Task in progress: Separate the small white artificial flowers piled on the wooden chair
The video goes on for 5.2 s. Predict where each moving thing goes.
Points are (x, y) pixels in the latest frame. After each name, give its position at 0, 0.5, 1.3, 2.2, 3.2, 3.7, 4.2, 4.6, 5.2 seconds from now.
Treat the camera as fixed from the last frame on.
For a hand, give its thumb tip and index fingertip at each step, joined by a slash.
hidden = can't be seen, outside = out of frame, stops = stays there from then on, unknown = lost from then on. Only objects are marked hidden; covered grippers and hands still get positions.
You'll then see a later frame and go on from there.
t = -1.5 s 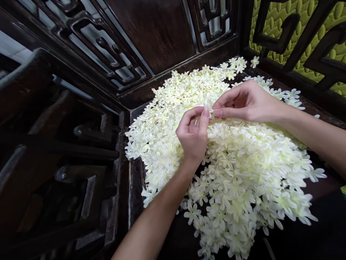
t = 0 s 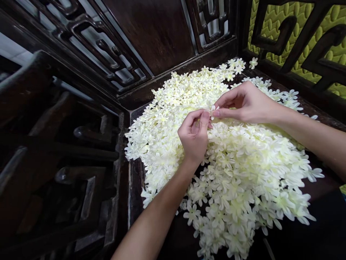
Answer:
small white artificial flower: (212, 111) (212, 115) (202, 115) hidden hidden hidden hidden hidden hidden
left hand: (209, 113)/(210, 115) (207, 112)/(208, 116) (211, 116)/(207, 116) (206, 111)/(209, 127) (209, 112)/(212, 123) (210, 112)/(215, 125) stops
right hand: (213, 120)/(214, 119) (214, 115)/(216, 115) (236, 78)/(239, 93) (220, 94)/(221, 99) (217, 94)/(224, 107) (231, 92)/(231, 90) (235, 72)/(227, 71) (230, 99)/(220, 95) (229, 101)/(219, 95)

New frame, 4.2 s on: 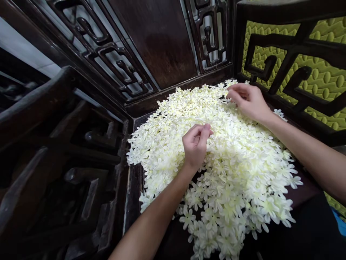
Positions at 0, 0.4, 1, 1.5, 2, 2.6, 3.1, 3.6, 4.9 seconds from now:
small white artificial flower: hidden hidden hidden hidden (221, 102) (211, 124) (206, 126) (204, 126) (211, 123)
left hand: (209, 125)/(213, 135) (209, 125)/(213, 136) (210, 126)/(213, 136) (210, 126)/(213, 136) (210, 126)/(213, 136) (210, 127)/(208, 121) (209, 127)/(206, 127) (207, 126)/(204, 128) (209, 129)/(208, 122)
right hand: (229, 93)/(224, 91) (226, 113)/(218, 109) (225, 115)/(216, 109) (229, 114)/(218, 110) (225, 102)/(221, 100) (212, 122)/(205, 117) (210, 126)/(207, 125) (212, 131)/(206, 126) (211, 129)/(210, 123)

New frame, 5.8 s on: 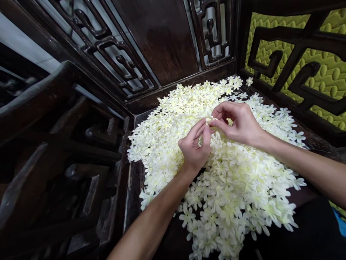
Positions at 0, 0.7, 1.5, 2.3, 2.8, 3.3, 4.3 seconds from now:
small white artificial flower: (210, 120) (206, 122) (212, 124) (215, 127) (217, 130) (216, 128) (210, 123)
left hand: (210, 130)/(206, 119) (209, 127)/(206, 119) (208, 128)/(209, 121) (209, 129)/(214, 123) (212, 130)/(215, 126) (211, 128)/(213, 125) (213, 129)/(208, 116)
right hand: (212, 124)/(212, 121) (214, 125)/(209, 119) (216, 132)/(205, 123) (219, 136)/(207, 125) (218, 142)/(208, 137) (216, 140)/(208, 138) (215, 125)/(215, 121)

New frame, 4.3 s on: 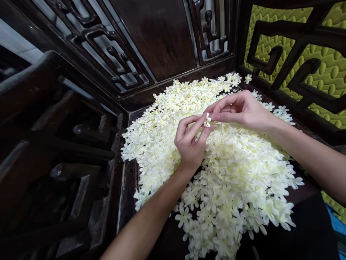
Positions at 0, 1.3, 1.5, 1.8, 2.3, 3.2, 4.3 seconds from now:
right hand: (213, 122)/(213, 118) (213, 123)/(210, 121) (213, 123)/(209, 122) (212, 121)/(209, 122) (213, 122)/(208, 119) (211, 124)/(208, 123) (211, 124)/(209, 125)

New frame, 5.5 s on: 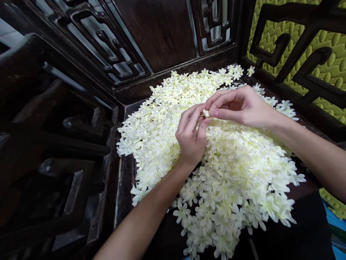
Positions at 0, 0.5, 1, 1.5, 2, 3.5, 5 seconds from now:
small white artificial flower: (206, 113) (206, 113) (207, 110) (205, 112) (207, 111) (206, 106) (205, 113)
right hand: (210, 118)/(210, 119) (211, 118)/(210, 119) (213, 112)/(212, 116) (207, 118)/(205, 113) (208, 109)/(210, 110) (211, 105)/(214, 105) (209, 119)/(209, 121)

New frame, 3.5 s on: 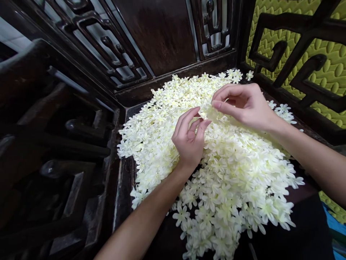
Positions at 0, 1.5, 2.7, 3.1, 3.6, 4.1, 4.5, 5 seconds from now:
small white artificial flower: (206, 110) (205, 117) (206, 113) (212, 108) (205, 117) stops
left hand: (209, 122)/(201, 109) (209, 122)/(206, 110) (211, 122)/(209, 114) (211, 122)/(209, 118) (213, 125)/(207, 109) stops
right hand: (211, 108)/(214, 108) (209, 122)/(209, 124) (208, 119)/(210, 117) (221, 109)/(222, 110) (211, 120)/(208, 121) stops

